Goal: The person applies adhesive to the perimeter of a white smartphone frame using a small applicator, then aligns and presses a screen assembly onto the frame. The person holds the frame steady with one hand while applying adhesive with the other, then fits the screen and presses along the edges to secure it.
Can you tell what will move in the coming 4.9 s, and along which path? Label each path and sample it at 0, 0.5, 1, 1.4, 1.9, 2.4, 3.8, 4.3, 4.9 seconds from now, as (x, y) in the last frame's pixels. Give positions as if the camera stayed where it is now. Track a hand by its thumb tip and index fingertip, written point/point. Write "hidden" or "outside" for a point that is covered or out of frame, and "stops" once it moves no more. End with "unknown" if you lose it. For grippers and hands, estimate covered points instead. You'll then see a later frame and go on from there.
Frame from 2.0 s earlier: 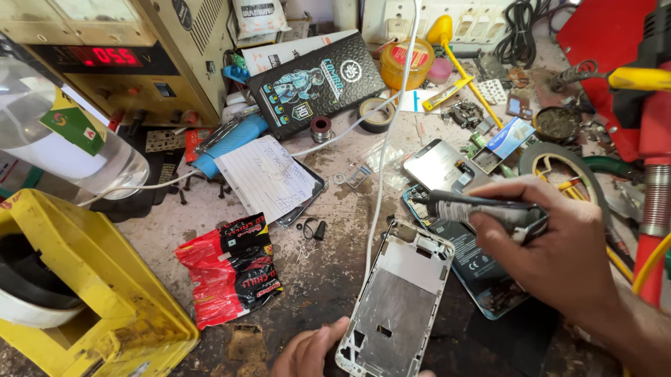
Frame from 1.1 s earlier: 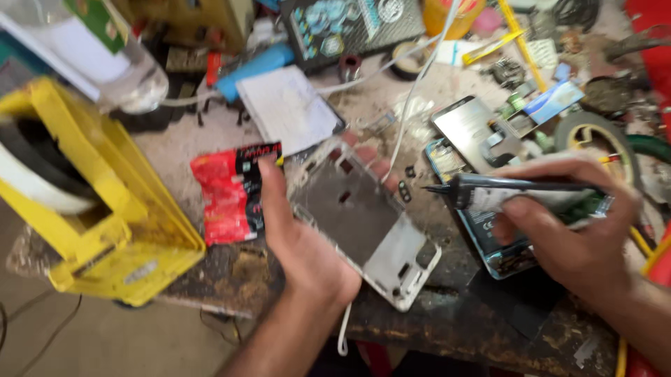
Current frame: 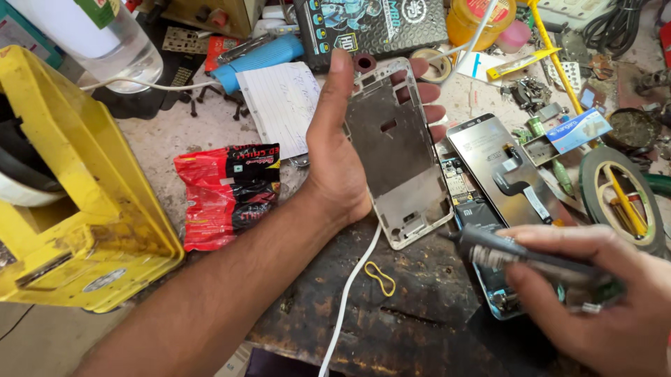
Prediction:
white smartphone frame: (396, 153) (377, 150) (378, 150) (376, 152) (373, 152) (365, 150) stops
black adhesive tube: (535, 266) (502, 266) (504, 265) (504, 265) (500, 265) (490, 264) (504, 244) stops
left hand: (327, 56)/(423, 67) (315, 66)/(394, 62) (323, 69)/(396, 67) (318, 72)/(389, 69) (317, 71)/(385, 69) (311, 72)/(377, 67) stops
right hand: (513, 264)/(527, 233) (488, 267)/(504, 237) (490, 267)/(503, 237) (491, 270)/(503, 239) (485, 272)/(499, 240) (474, 269)/(488, 242) (491, 245)/(507, 218) stops

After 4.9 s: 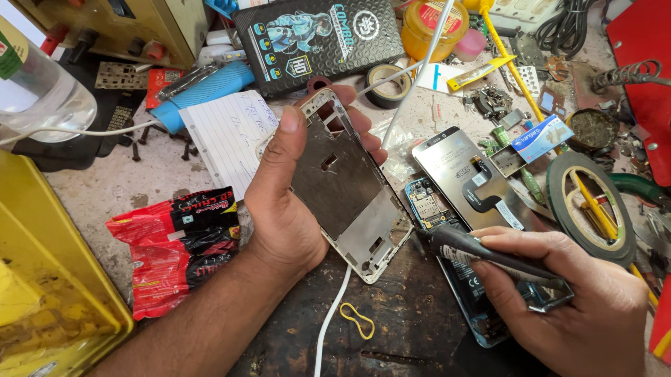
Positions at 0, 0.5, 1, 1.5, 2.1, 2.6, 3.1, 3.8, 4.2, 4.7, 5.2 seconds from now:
white smartphone frame: (345, 185) (343, 185) (342, 185) (344, 185) (347, 185) (348, 186) (347, 186) (345, 186) (343, 187) (343, 186) (289, 195)
black adhesive tube: (498, 263) (495, 265) (487, 279) (483, 288) (472, 301) (474, 304) (471, 305) (471, 303) (466, 307) (531, 232) (533, 215)
left hand: (280, 110)/(349, 97) (277, 109)/(347, 96) (278, 109)/(348, 97) (279, 110)/(349, 97) (285, 109)/(352, 95) (293, 115)/(353, 97) (289, 114)/(351, 99) (287, 113)/(350, 98) (285, 113)/(349, 96) (330, 117)/(351, 95) (264, 167)/(236, 105)
right hand: (483, 266)/(498, 234) (482, 268)/(494, 236) (469, 282)/(482, 251) (464, 293)/(474, 262) (460, 308)/(468, 277) (459, 310)/(468, 281) (456, 312)/(465, 281) (457, 309)/(465, 278) (450, 313)/(459, 281) (511, 234)/(522, 207) (520, 215)/(529, 194)

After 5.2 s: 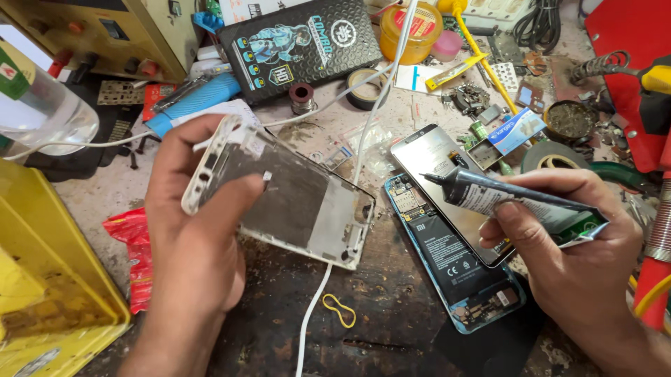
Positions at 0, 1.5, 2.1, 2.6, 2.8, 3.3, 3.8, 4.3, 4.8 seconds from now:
white smartphone frame: (281, 196) (334, 231) stops
black adhesive tube: (519, 206) (459, 294) (448, 291) (450, 284) (449, 281) (445, 289) (450, 277) (450, 276) (446, 281)
left hand: (256, 171)/(229, 116) (334, 270)/(302, 272) stops
right hand: (506, 207)/(515, 186) (454, 305)/(456, 271) (442, 307)/(444, 264) (438, 300)/(445, 263) (436, 292)/(443, 257) (432, 301)/(442, 268) (438, 288)/(445, 255) stops

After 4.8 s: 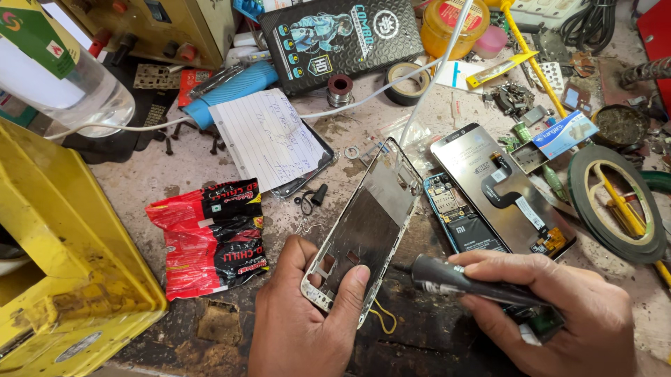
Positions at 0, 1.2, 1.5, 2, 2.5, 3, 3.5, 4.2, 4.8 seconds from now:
white smartphone frame: (363, 231) (358, 233) (358, 232) (358, 233) (357, 233) (354, 233) (353, 233) (349, 238) (320, 276)
black adhesive tube: (481, 288) (484, 270) (485, 269) (484, 266) (483, 266) (481, 260) (484, 248) (490, 244) (471, 285)
left hand: (359, 269)/(332, 265) (354, 270)/(323, 268) (354, 270)/(322, 270) (354, 270)/(320, 272) (352, 270)/(318, 272) (350, 271)/(317, 269) (348, 272)/(318, 268) (340, 284)/(313, 278) (308, 317)/(274, 319)
right hand: (470, 295)/(482, 262) (472, 277)/(480, 244) (471, 279)/(479, 246) (471, 273)/(477, 240) (469, 268)/(477, 237) (465, 264)/(475, 231) (468, 253)/(481, 223) (475, 247)/(485, 217) (460, 295)/(468, 260)

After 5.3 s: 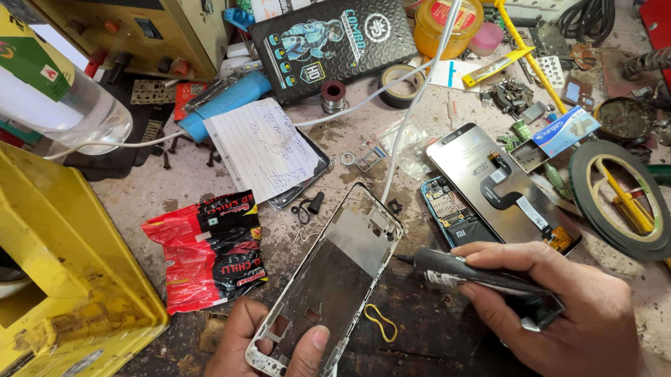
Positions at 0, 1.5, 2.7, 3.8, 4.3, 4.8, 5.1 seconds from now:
black adhesive tube: (483, 281) (478, 291) (480, 279) (490, 255) (492, 254) (487, 250) (487, 246)
right hand: (471, 293)/(479, 258) (465, 298)/(475, 262) (470, 285)/(476, 251) (476, 265)/(485, 232) (477, 265)/(486, 232) (475, 259)/(487, 226) (474, 256)/(485, 223)

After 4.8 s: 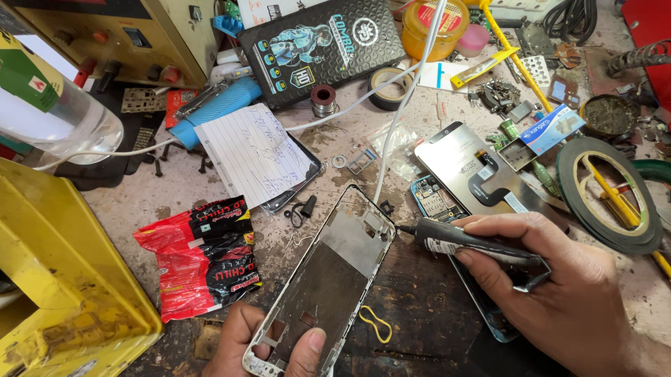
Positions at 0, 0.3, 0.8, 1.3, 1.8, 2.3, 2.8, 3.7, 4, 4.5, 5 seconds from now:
white smartphone frame: (322, 285) (322, 285) (323, 284) (323, 284) (323, 284) (334, 305) (309, 261) (318, 234) stops
black adhesive tube: (479, 248) (479, 245) (478, 257) (479, 260) (471, 288) (529, 234) (529, 237) (497, 287) (491, 298) (494, 289) (494, 286)
red and black snack packet: (201, 258) (201, 258) (201, 258) (201, 258) (201, 258) (201, 258) (183, 220) (180, 209) stops
left hand: (312, 326)/(280, 328) (312, 327)/(280, 330) (312, 324)/(279, 328) (313, 322)/(280, 326) (313, 321)/(281, 323) (306, 342)/(276, 324) (263, 267)/(235, 235) (283, 210)/(268, 167) stops
right hand: (468, 257)/(478, 225) (466, 255)/(477, 222) (468, 269)/(473, 232) (467, 274)/(474, 238) (462, 297)/(468, 260) (509, 240)/(523, 210) (511, 238)/(512, 212) (483, 295)/(487, 264) (477, 310)/(479, 273) (478, 296)/(482, 263) (479, 295)/(483, 264)

